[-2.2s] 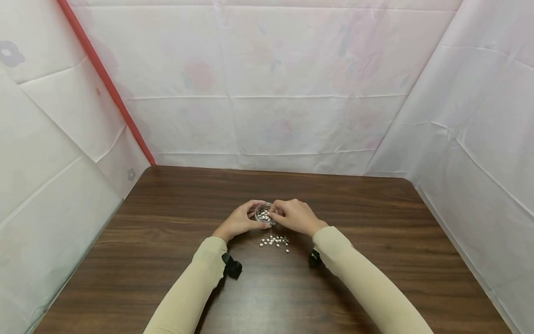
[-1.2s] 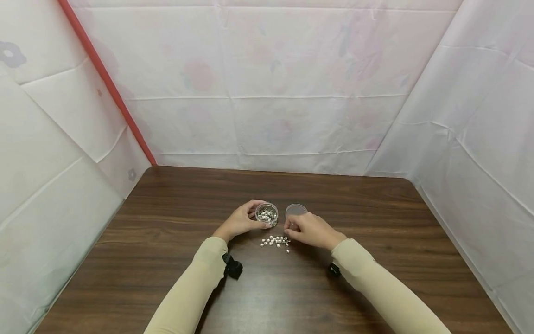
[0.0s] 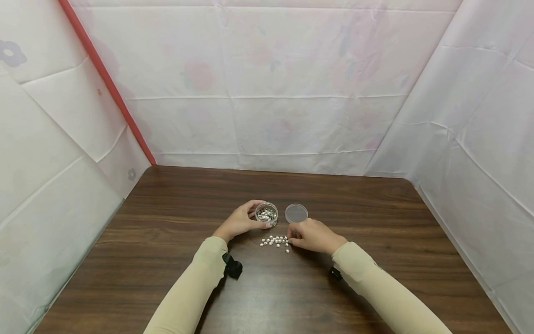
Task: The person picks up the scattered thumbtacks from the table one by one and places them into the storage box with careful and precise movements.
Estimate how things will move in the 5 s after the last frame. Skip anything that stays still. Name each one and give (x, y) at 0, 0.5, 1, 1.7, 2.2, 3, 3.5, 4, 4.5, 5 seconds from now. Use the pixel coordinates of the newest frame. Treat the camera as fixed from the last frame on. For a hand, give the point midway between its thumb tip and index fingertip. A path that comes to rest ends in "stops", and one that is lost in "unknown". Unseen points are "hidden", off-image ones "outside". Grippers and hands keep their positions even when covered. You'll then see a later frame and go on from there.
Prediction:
silver thumbtack: (289, 240) (289, 237) (287, 228) (280, 217) (271, 212) hidden hidden hidden hidden hidden
right hand: (283, 241) (283, 239) (280, 230) (273, 219) (266, 213) (262, 214) (262, 214) (267, 219) (273, 231) (278, 246)

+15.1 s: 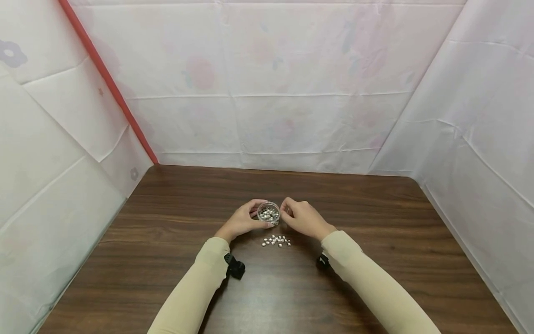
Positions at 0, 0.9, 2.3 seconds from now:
right hand: (274, 213) (281, 238) (282, 241)

